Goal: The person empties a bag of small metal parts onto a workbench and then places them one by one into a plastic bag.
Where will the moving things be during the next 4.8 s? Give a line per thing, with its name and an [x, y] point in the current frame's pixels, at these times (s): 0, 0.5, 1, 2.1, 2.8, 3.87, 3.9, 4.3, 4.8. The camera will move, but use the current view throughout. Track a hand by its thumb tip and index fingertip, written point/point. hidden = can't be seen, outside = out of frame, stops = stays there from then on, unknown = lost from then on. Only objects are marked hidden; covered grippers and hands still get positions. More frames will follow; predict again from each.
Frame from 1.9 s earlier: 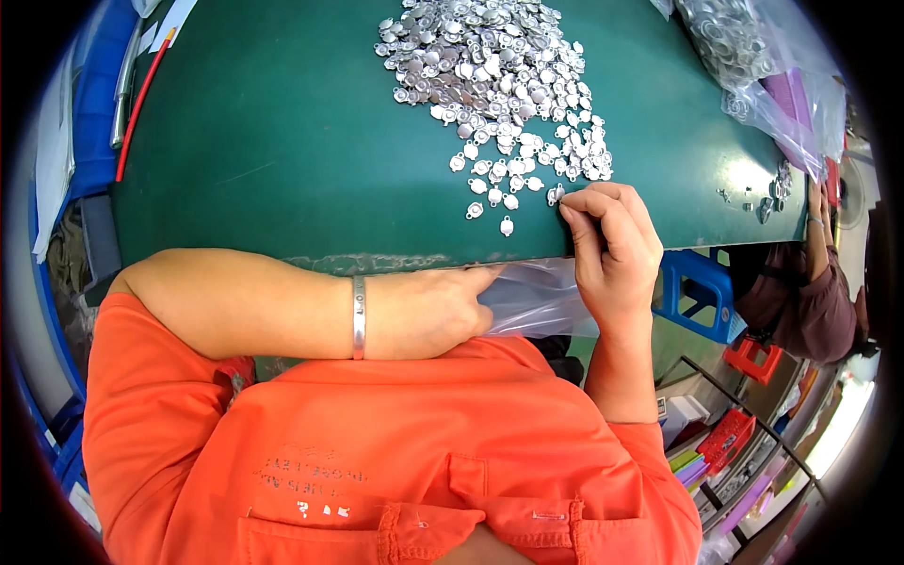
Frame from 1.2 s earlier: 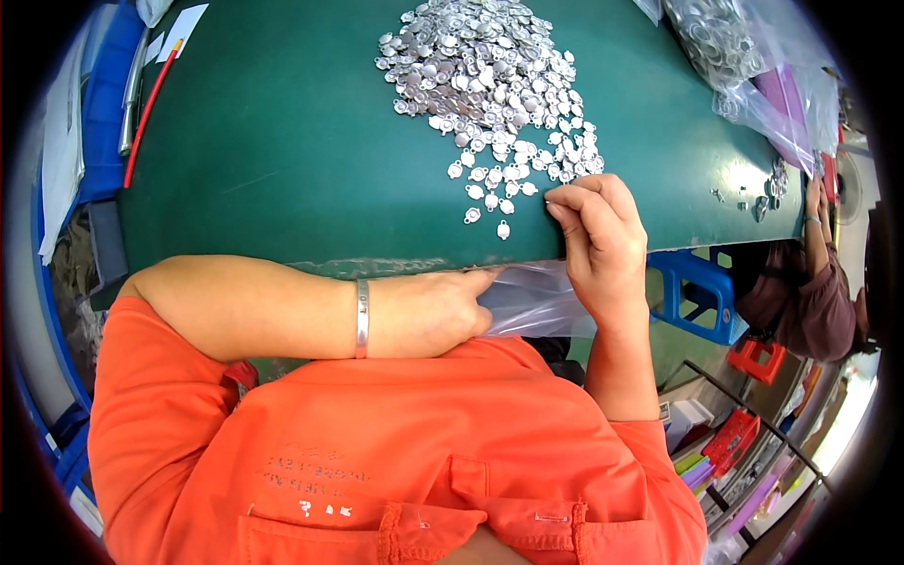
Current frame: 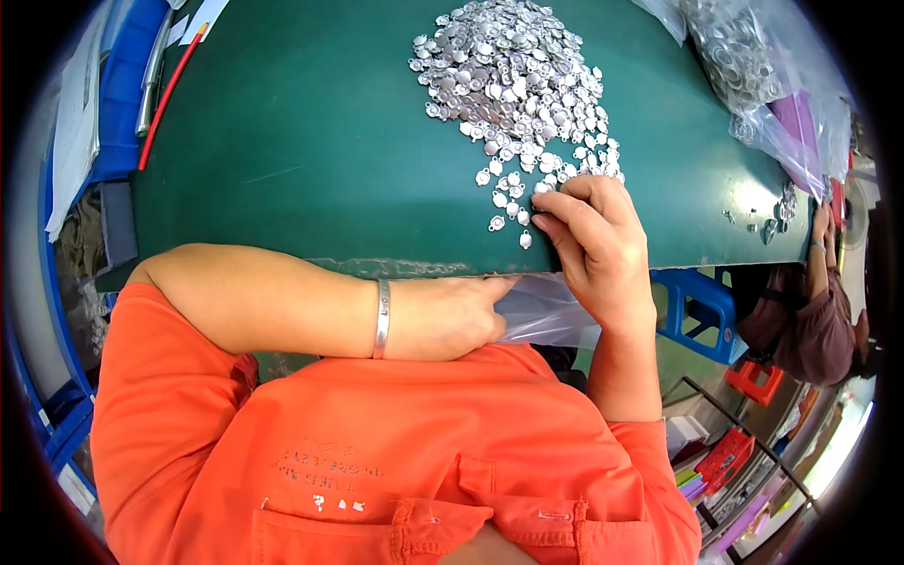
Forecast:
small silver metal part: [525, 240] [525, 240] [525, 240] [525, 240] [525, 240] [524, 219] [524, 219] hidden hidden
right hand: [551, 216]/[548, 198] [570, 219]/[572, 209] [589, 230]/[589, 224] [560, 213]/[560, 200] [581, 209]/[577, 194] [537, 231]/[539, 217] [542, 225]/[542, 211] [519, 233]/[512, 219] [564, 236]/[535, 206]

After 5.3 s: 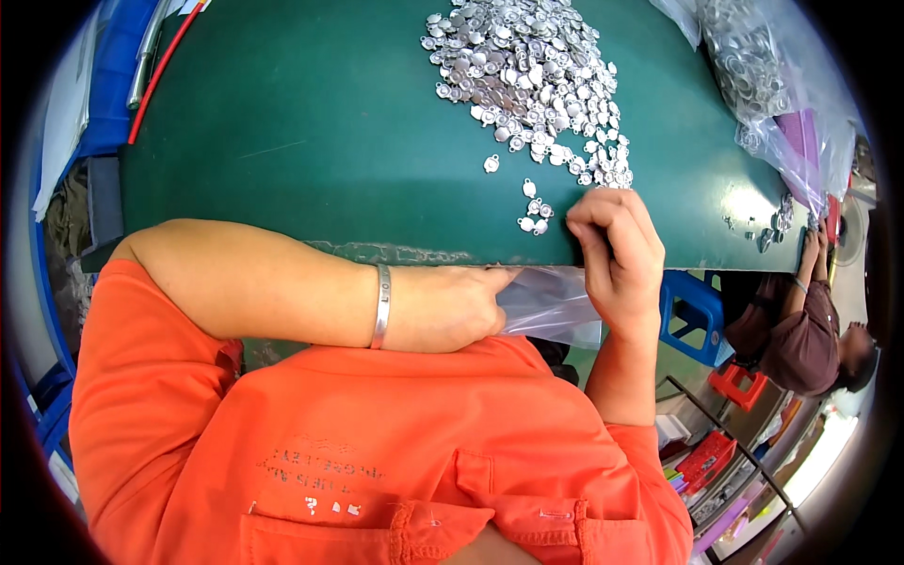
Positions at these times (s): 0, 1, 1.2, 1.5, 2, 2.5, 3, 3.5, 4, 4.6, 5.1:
clear plastic bag: [547, 304] [526, 309] [534, 309] [540, 306] [539, 308] [549, 304] [535, 306] [537, 304] [547, 302] stops
right hand: [572, 226]/[577, 212] [549, 304]/[545, 289] [540, 263]/[543, 243] [539, 213]/[538, 189] [513, 206]/[485, 162] [589, 218]/[589, 204] [568, 277]/[573, 269] [561, 251]/[551, 222] [598, 223]/[600, 214] [558, 237]/[564, 224] [581, 224]/[590, 205]

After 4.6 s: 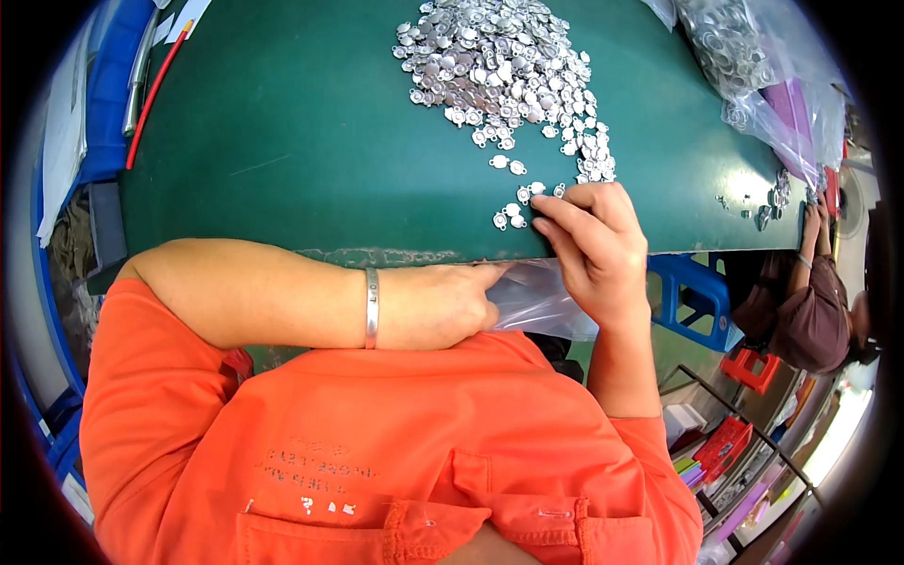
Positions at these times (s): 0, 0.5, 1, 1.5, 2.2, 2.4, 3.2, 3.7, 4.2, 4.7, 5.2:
right hand: [545, 230]/[549, 216] [568, 215]/[573, 195] [558, 228]/[558, 209] [532, 240]/[537, 224] [545, 289]/[508, 273] [528, 203]/[494, 157] [551, 224]/[555, 214] [572, 214]/[579, 205] [546, 280]/[534, 265] [524, 205]/[525, 189] [541, 273]/[526, 256]

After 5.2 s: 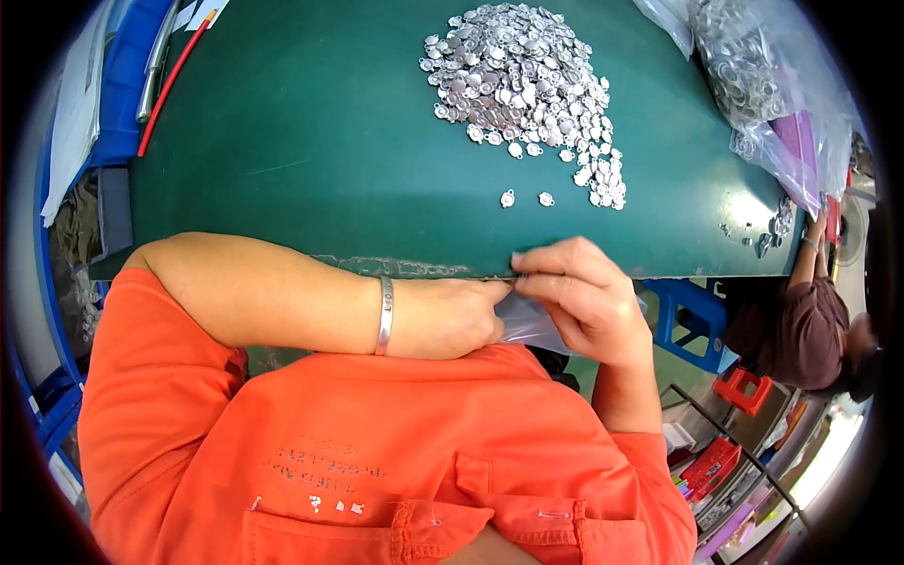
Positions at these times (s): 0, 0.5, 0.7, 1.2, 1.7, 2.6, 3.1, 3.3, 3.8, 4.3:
clear plastic bag: [531, 322] [532, 321] [537, 318] [555, 313] [565, 318] [549, 316] [542, 318] stops
small silver metal part: hidden hidden hidden hidden hidden [531, 244] [531, 244] [530, 241] [541, 276] [541, 276]
small silver metal part: hidden hidden hidden hidden hidden [517, 233] [517, 233] [517, 233] [517, 233] [539, 251]
right hand: [547, 291]/[535, 274] [526, 254]/[523, 231] [542, 269]/[539, 250] [541, 173]/[536, 160] unknown

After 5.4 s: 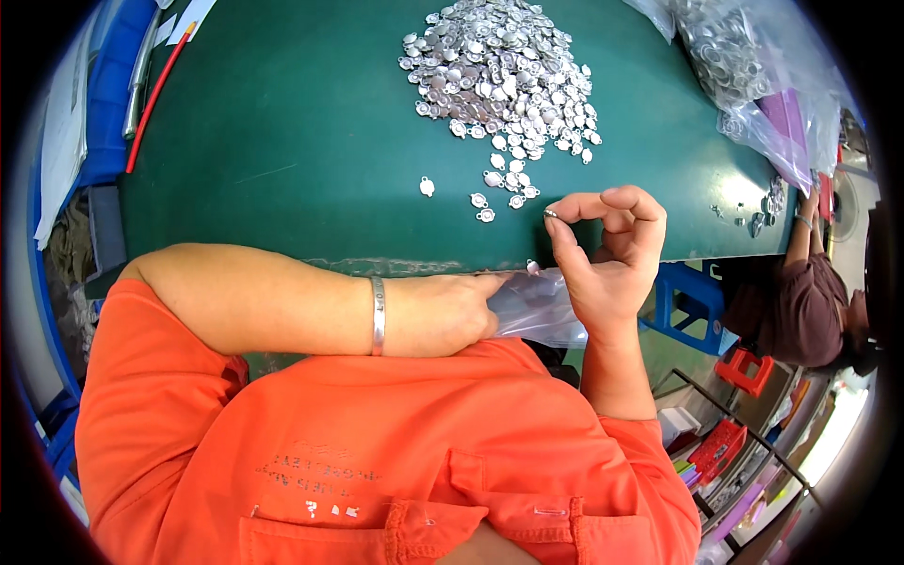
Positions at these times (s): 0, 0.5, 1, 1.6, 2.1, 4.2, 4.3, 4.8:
right hand: [551, 224]/[603, 189] [567, 253]/[545, 229] [535, 266]/[535, 251] [532, 193]/[526, 176] [596, 201]/[589, 191] [520, 186]/[514, 172] [529, 171]/[525, 159] [547, 289]/[521, 271]

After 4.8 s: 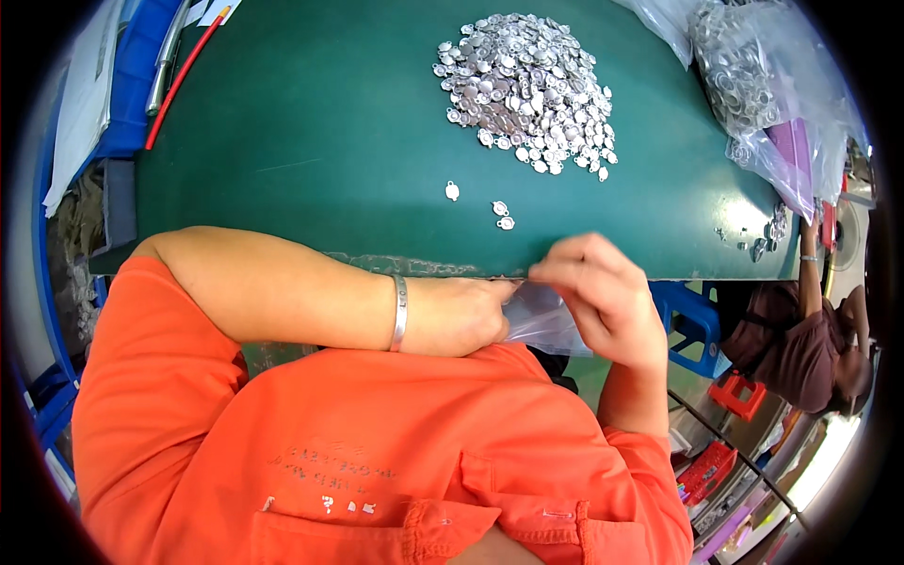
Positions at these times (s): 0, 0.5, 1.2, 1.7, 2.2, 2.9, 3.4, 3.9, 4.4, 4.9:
left hand: [480, 343]/[474, 331] [483, 349]/[479, 334] [492, 346]/[489, 337] [492, 345]/[488, 337] [500, 291]/[504, 274] unknown
right hand: [558, 302]/[536, 282] [508, 232]/[509, 208] [565, 313]/[532, 311] [601, 201]/[586, 174] [548, 299]/[535, 287] [547, 297]/[555, 290] [550, 273]/[549, 281] [555, 266]/[545, 293] [552, 265]/[548, 266] [560, 275]/[563, 273]

